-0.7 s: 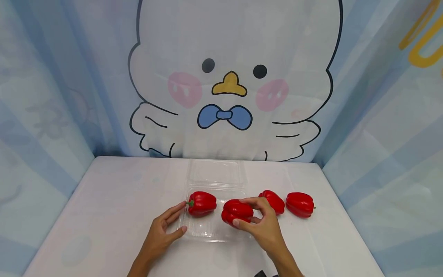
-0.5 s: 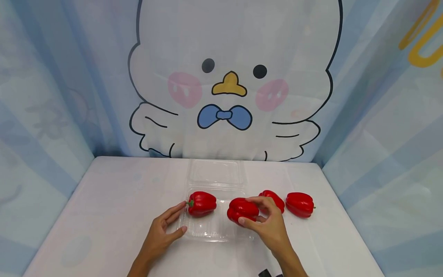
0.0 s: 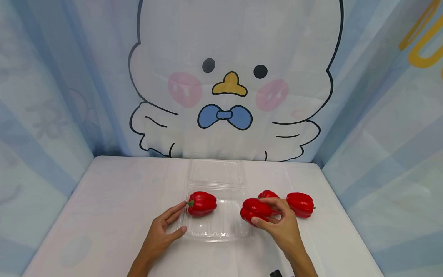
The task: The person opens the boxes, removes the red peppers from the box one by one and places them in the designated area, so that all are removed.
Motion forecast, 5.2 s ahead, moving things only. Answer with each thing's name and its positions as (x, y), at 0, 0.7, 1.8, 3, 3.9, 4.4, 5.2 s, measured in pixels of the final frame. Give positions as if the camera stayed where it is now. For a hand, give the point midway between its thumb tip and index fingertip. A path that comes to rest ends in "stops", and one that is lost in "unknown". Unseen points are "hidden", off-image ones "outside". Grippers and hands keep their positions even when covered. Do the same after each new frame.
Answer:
red bell pepper: (256, 212) (267, 217) (276, 226) (274, 226) (271, 223) stops
right hand: (257, 206) (268, 210) (277, 220) (274, 222) (276, 209) (260, 199) (229, 199)

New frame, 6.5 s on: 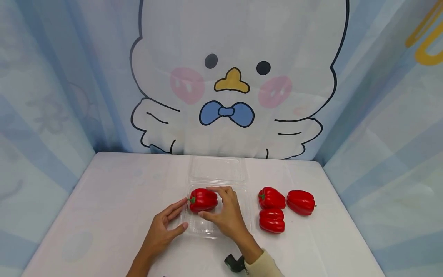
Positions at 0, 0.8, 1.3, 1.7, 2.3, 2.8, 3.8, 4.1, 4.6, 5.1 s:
red bell pepper with green stem: (204, 200) (204, 199) (205, 201) (207, 203) (209, 204) (211, 204) (223, 200) (229, 197) (241, 195) (254, 196)
right hand: (204, 200) (199, 196) (201, 197) (204, 198) (205, 199) (208, 199) (221, 196) (228, 194) (242, 192) (254, 192)

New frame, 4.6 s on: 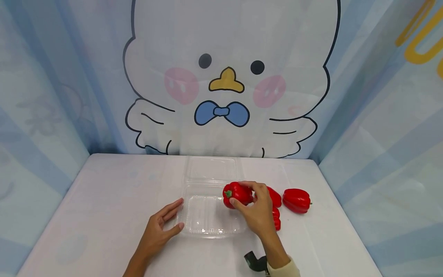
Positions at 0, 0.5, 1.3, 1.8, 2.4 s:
red bell pepper with green stem: (237, 195) (249, 195) (270, 197) (281, 199) (297, 204)
right hand: (238, 191) (249, 191) (271, 193) (283, 194) (296, 199)

